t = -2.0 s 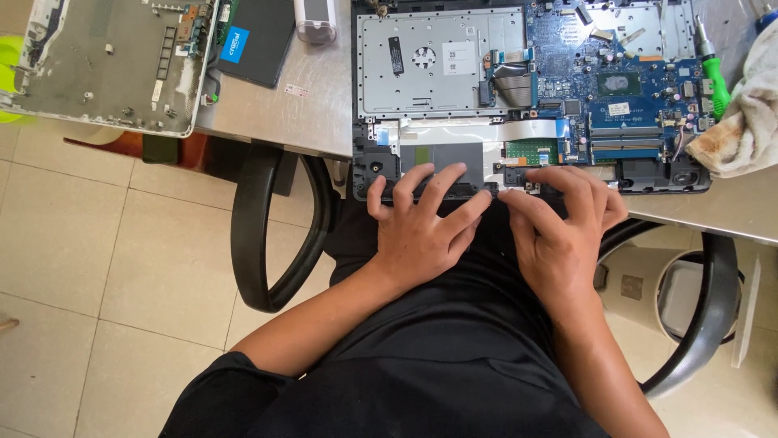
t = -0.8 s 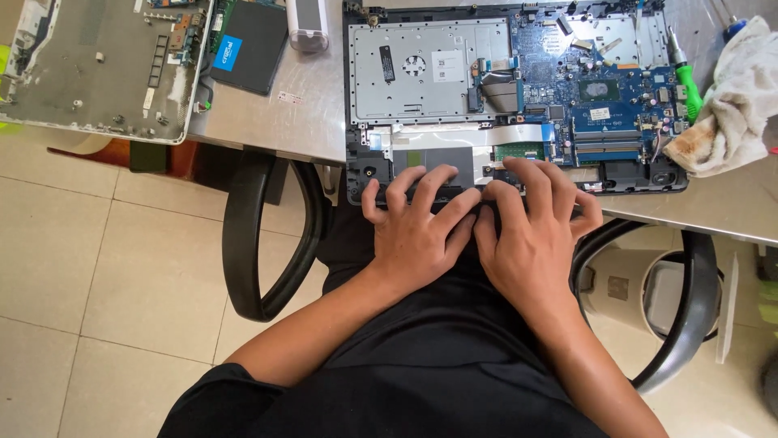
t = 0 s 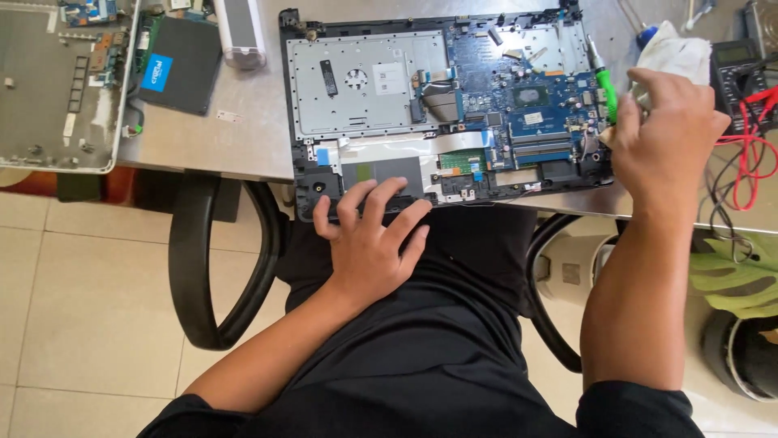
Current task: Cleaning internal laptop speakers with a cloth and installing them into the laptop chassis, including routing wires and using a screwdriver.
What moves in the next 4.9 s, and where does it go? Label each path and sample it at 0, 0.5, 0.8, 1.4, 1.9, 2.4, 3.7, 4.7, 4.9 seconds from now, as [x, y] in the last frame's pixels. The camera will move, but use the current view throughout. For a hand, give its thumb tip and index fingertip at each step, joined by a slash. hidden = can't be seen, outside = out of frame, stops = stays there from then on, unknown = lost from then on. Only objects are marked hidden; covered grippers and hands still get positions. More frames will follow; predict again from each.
green-handled screwdriver: [604, 84] [633, 76] [595, 145] [481, 207] [477, 203] [470, 204] [476, 205] [525, 207] [559, 219]
left hand: [424, 220]/[422, 209] [424, 219]/[423, 208] [424, 223]/[422, 207] [421, 221]/[425, 206] [419, 222]/[427, 207] [418, 220]/[427, 208] [424, 223]/[423, 202] [428, 221]/[434, 205] [436, 220]/[444, 202]
right hand: [626, 93]/[629, 72] [659, 83]/[661, 90] [649, 154]/[650, 134] [499, 196]/[531, 192] [490, 198]/[521, 190] [450, 204]/[473, 198] [468, 200]/[502, 192] [533, 218]/[563, 203] [568, 215]/[586, 206]

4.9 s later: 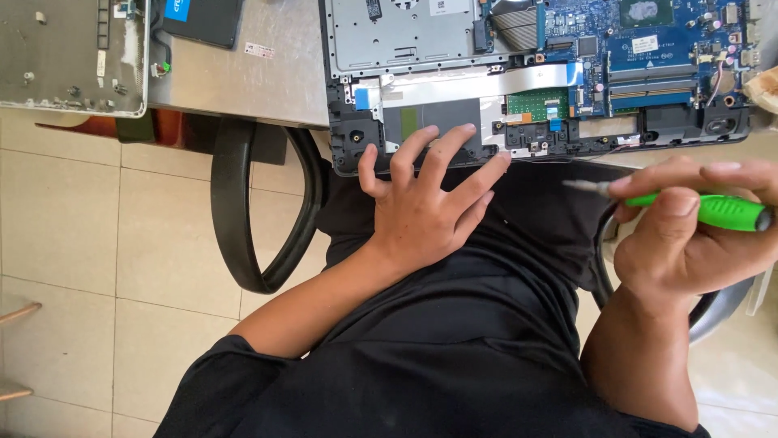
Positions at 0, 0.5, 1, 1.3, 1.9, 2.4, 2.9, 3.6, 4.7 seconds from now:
green-handled screwdriver: [693, 206] [576, 196] [572, 186] [586, 199] [598, 184] [611, 175] [613, 185] [608, 203] [610, 179]
thin speaker wire: [553, 161] [534, 161] [534, 158] [545, 160] [552, 160] [553, 161] [565, 161] [579, 159] [577, 158]
left hand: [489, 179]/[502, 157] [499, 182]/[507, 157] [511, 185]/[520, 157] [509, 184]/[518, 156] [512, 179]/[521, 158] [515, 184]/[523, 154] [530, 187]/[542, 156] [545, 182]/[566, 154] [545, 187]/[559, 159]
right hand: [683, 187]/[712, 174] [536, 161]/[544, 161] [540, 154]/[546, 155] [548, 158]/[557, 150] [562, 158]/[564, 156] [569, 155]/[576, 145] [572, 158]/[598, 137] [585, 161]/[584, 151] [577, 152]/[584, 145]

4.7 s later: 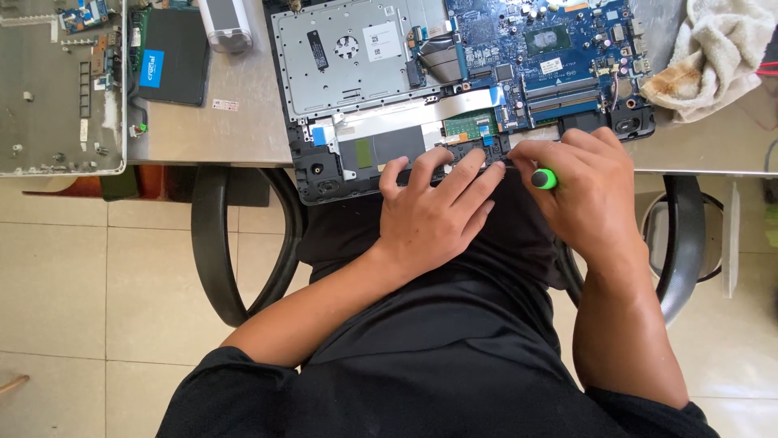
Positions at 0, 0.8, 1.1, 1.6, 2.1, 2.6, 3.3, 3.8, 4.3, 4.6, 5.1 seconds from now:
green-handled screwdriver: [545, 179] [540, 180] [548, 177] [561, 177] [549, 179] [554, 188] [673, 201] [547, 181] [552, 194] stops
thin speaker wire: [511, 163] [509, 165] [510, 164] [515, 165] [515, 166] [519, 165] [544, 167] [513, 162] stops
left hand: [488, 192]/[495, 166] [489, 191]/[497, 167] [490, 192]/[497, 164] [485, 177]/[497, 166] [489, 195]/[499, 164] [493, 161]/[500, 161] [492, 168]/[503, 165] [492, 168]/[488, 165] [488, 140]/[499, 148] [482, 143]/[497, 146] [482, 145]/[495, 146]
right hand: [513, 158]/[518, 152] [512, 162]/[512, 159] [512, 163]/[512, 154] [524, 159]/[529, 152] [525, 161]/[529, 159] [523, 162]/[525, 158] [644, 158]/[627, 152] [522, 161]/[524, 149] [525, 162]/[523, 159] [526, 159]/[528, 157] [522, 167]/[520, 158]

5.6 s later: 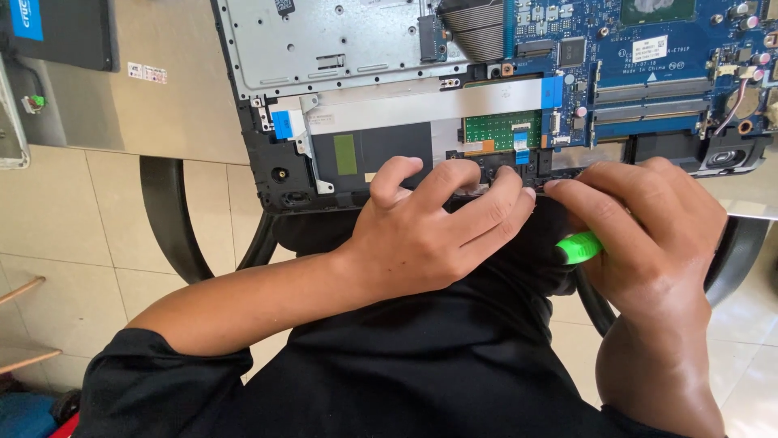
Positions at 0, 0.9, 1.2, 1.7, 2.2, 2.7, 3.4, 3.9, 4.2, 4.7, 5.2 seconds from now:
left hand: [502, 192]/[520, 193] [507, 193]/[518, 195] [502, 197]/[527, 192] [533, 195]/[511, 200] [505, 196]/[515, 196] [488, 206]/[485, 201] [510, 188]/[507, 201] [518, 206]/[523, 195] [506, 199]/[520, 193] [511, 205]/[524, 189] [522, 207]/[529, 189]
right hand: [558, 192]/[553, 184] [563, 192]/[567, 183] [569, 182]/[564, 179] [571, 177]/[566, 178] [560, 189]/[572, 184] [559, 188]/[566, 183] [575, 185]/[558, 185] [564, 185]/[557, 185] [559, 182]/[556, 183] [558, 186]/[551, 186] [567, 190]/[564, 191]

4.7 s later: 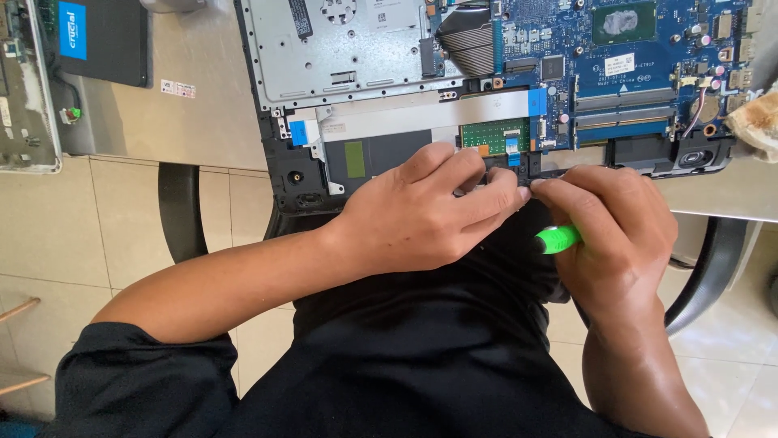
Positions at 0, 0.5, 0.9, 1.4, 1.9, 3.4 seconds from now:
green-handled screwdriver: [559, 238] [575, 249] [570, 250] [597, 253] [589, 258] [562, 263]
thin speaker wire: [531, 190] [539, 193] [539, 194] [556, 197] [550, 197] [534, 195]
left hand: [505, 196]/[516, 183] [515, 199]/[520, 182] [500, 191]/[527, 184] [505, 188]/[533, 180] [520, 189]/[530, 183] [500, 180]/[519, 194]
right hand: [546, 184]/[541, 184] [555, 187]/[553, 187] [550, 198]/[549, 192] [572, 193]/[580, 188] [565, 199]/[565, 187] [541, 210]/[550, 189]

